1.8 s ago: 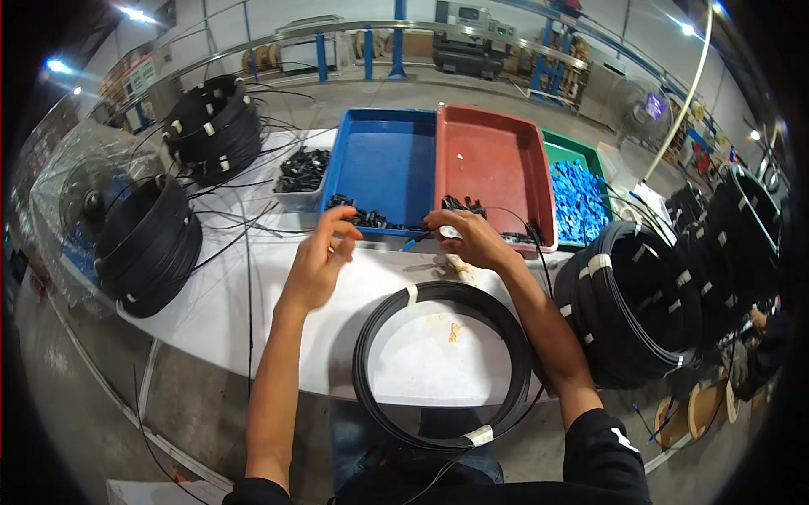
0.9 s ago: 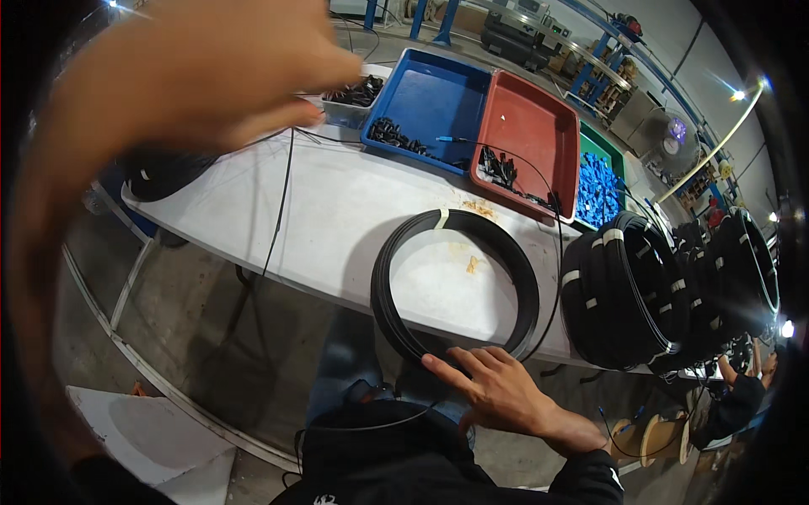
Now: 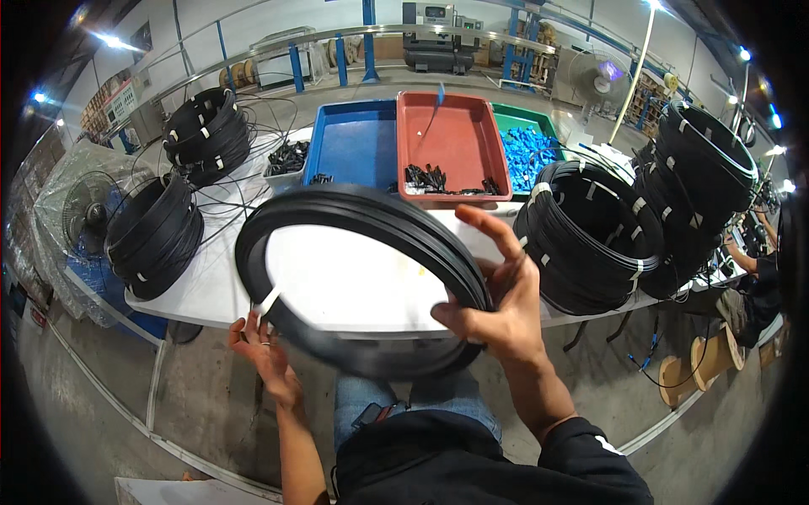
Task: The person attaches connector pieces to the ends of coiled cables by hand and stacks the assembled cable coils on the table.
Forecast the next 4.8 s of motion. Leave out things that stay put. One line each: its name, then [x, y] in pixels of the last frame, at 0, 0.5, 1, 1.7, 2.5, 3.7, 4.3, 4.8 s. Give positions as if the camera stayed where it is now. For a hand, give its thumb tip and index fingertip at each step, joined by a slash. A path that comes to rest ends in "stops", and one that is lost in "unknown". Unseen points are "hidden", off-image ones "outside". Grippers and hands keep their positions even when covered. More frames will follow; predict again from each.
black cable coil with white tape: [364, 280] [388, 312] [404, 308] [395, 293] [415, 292] [415, 283] [410, 270] [410, 274]
small black connector cap: hidden hidden hidden hidden hidden [331, 130] [340, 130] [336, 164]
left hand: [263, 352]/[238, 319] [324, 355]/[280, 319] [345, 337]/[323, 297] [340, 281]/[337, 251] [388, 235]/[388, 221] [328, 130]/[331, 126] [339, 131]/[335, 122] [335, 167]/[339, 160]
right hand: [440, 312]/[461, 213] [468, 304]/[500, 246] [478, 298]/[513, 270] [462, 141]/[482, 130] [423, 157]/[417, 150] [425, 167]/[426, 167] [402, 157]/[405, 151] [411, 149]/[403, 139]

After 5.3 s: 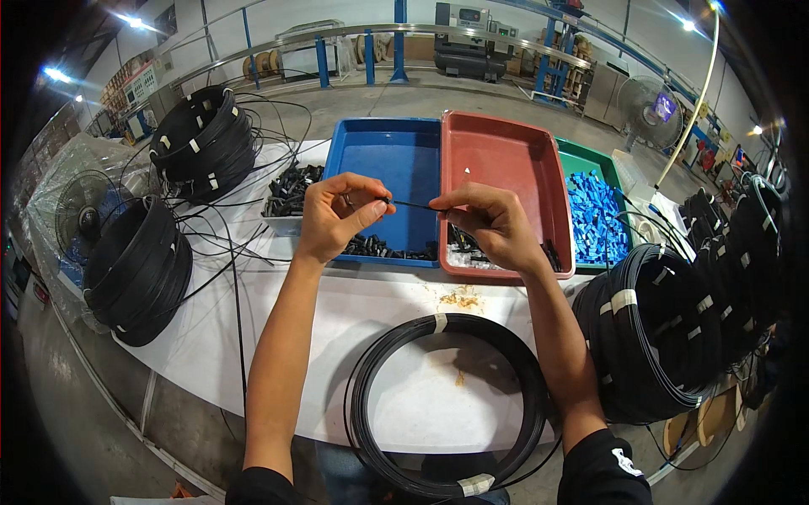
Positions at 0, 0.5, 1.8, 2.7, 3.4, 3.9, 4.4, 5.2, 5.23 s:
black cable coil with white tape: [450, 407] [449, 406] [430, 411] [437, 404] [445, 407] stops
small black connector cap: [386, 201] [410, 214] hidden hidden hidden hidden hidden hidden hidden
black connector body: hidden hidden hidden [365, 256] [380, 281] [380, 283] [387, 288] [396, 293] [396, 294]
left hand: [379, 208]/[381, 193] [394, 217]/[401, 208] [440, 232]/[457, 221] [372, 263]/[359, 251] [381, 288]/[388, 266] [381, 294]/[392, 277] [390, 299]/[392, 276] [390, 299]/[389, 292] [390, 299]/[389, 292]
right hand: [450, 215]/[434, 204] [444, 221]/[430, 209] [415, 312]/[410, 305] [422, 300]/[420, 296] [435, 289]/[431, 283] [436, 292]/[433, 288] [437, 295]/[432, 290] [429, 297]/[429, 291] [428, 297]/[428, 291]

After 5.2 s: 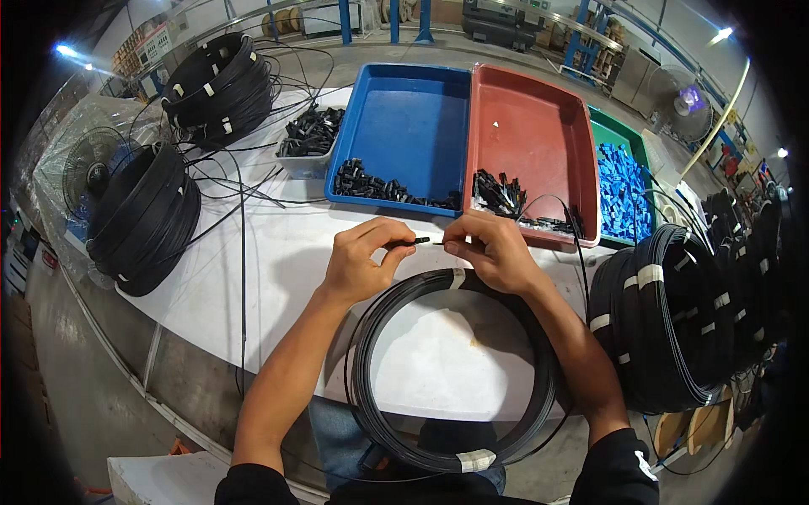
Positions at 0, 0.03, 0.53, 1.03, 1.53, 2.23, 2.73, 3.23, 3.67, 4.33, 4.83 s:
left hand: [409, 247]/[409, 238] [409, 247]/[409, 239] [412, 251]/[417, 251] [412, 251]/[417, 252] [418, 253]/[425, 247] [419, 252]/[421, 237] [417, 253]/[418, 238] [419, 255]/[420, 243] [416, 245]/[412, 238] [419, 249]/[420, 237] [420, 252]/[424, 240]

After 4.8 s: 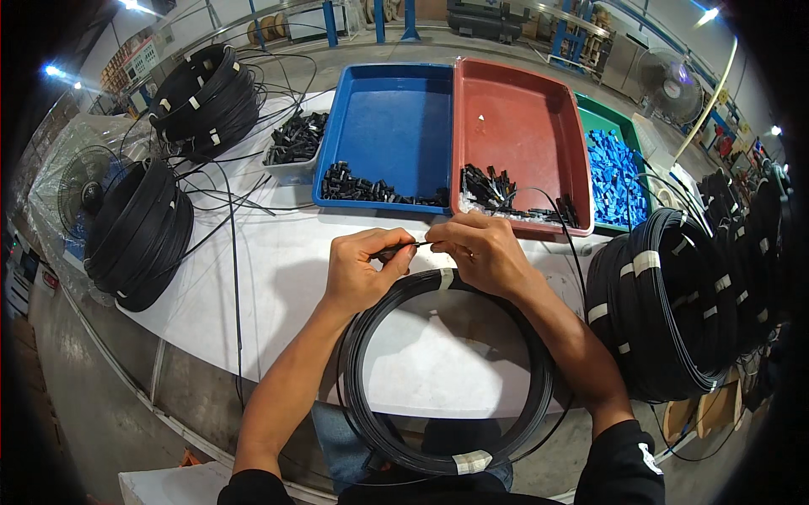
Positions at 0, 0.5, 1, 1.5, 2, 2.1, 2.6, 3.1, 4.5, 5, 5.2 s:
black connector body: [396, 250] [404, 251] [424, 249] [416, 239] [419, 246] [418, 251] [405, 238] [411, 239] [413, 256] [414, 266] [411, 260]
left hand: [409, 251]/[412, 240] [417, 251]/[423, 244] [415, 246]/[418, 239] [407, 244]/[404, 238] [400, 245]/[406, 250] [399, 245]/[405, 251] [380, 252]/[383, 236] [395, 240]/[396, 233] [403, 275]/[398, 277] [407, 274]/[396, 278] [401, 272]/[398, 282]
right hand: [442, 245]/[430, 235] [441, 250]/[440, 246] [439, 254]/[436, 243] [443, 239]/[437, 232] [442, 249]/[432, 239] [436, 251]/[430, 241] [434, 237]/[434, 229] [433, 235]/[433, 230] [441, 256]/[427, 249] [435, 258]/[423, 252] [430, 257]/[423, 250]

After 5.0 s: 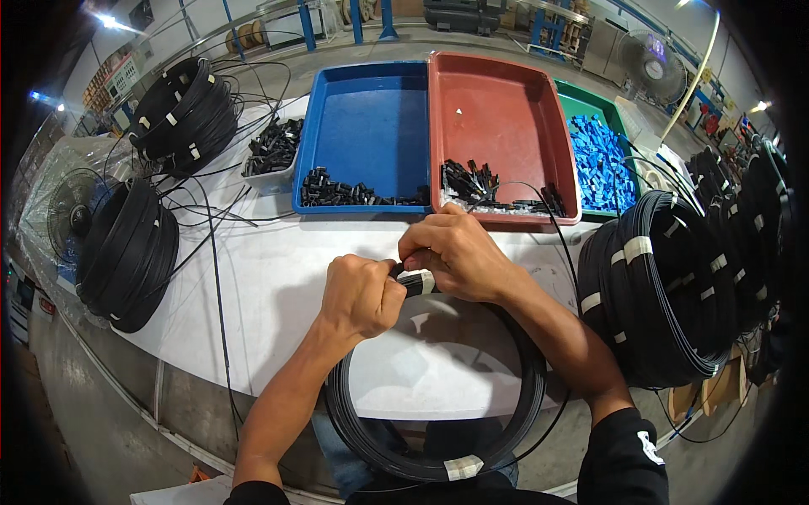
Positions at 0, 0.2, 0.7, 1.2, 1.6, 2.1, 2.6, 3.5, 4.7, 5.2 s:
black cable coil with white tape: [436, 376] [436, 377] [436, 377] [435, 378] [435, 378] [439, 378] [435, 378] [444, 378] [454, 386] [472, 386]
black connector body: [397, 269] [394, 263] [397, 270] [401, 274] [398, 271] [405, 276] [395, 268] [375, 269] [481, 105] [468, 110]
left hand: [390, 278]/[380, 282] [384, 276]/[382, 286] [392, 280]/[381, 285] [393, 286]/[382, 292] [395, 283]/[380, 288] [399, 286]/[386, 292] [388, 280]/[383, 292] [365, 281]/[358, 290] [425, 214]/[427, 216] [442, 185]/[442, 185]
right hand: [418, 259]/[405, 254] [413, 258]/[404, 253] [415, 268]/[407, 259] [416, 272]/[412, 268] [412, 270]/[410, 262] [423, 269]/[416, 264] [415, 262]/[406, 253] [402, 268]/[395, 263] [518, 155]/[504, 112] [510, 147]/[493, 115]

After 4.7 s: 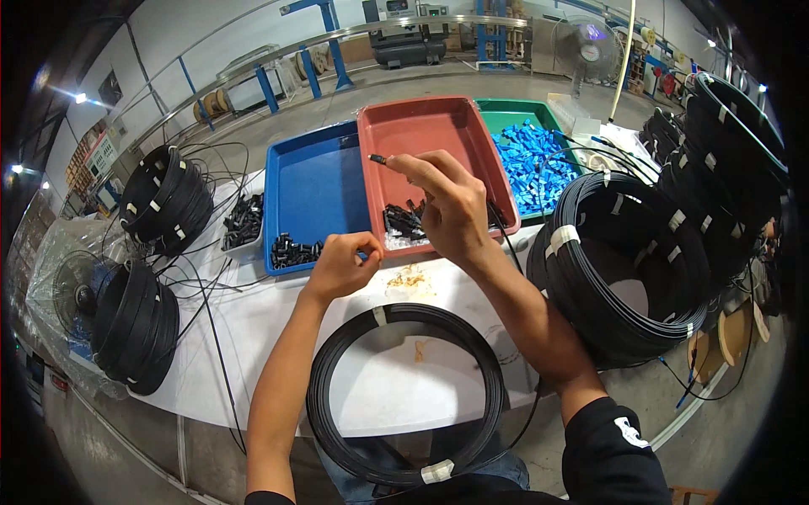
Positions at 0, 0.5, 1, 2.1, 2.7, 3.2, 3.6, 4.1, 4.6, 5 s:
black cable coil with white tape: [404, 394] [415, 391] [406, 394] [405, 395] [402, 394] [404, 394] [408, 395] [406, 397] [404, 392] [390, 355]
black connector body: [378, 159] [364, 169] [352, 200] [350, 267] [356, 272] [358, 281] [348, 286] [354, 295] [339, 308] [339, 308]
left hand: [374, 255]/[377, 257] [392, 226]/[392, 226] [363, 225]/[362, 219] [338, 276]/[338, 268] [338, 284]/[326, 259] [346, 290]/[335, 266] [341, 291]/[320, 260] [345, 308]/[337, 274] [316, 321]/[312, 284] [365, 214]/[368, 212]
right hand: [424, 189]/[394, 161] [411, 186]/[382, 168] [398, 213]/[368, 198] [388, 257]/[360, 260] [384, 268]/[367, 259] [386, 272]/[373, 268] [387, 287]/[356, 282] [383, 293]/[356, 280] [365, 315]/[346, 296] [370, 321]/[350, 302]

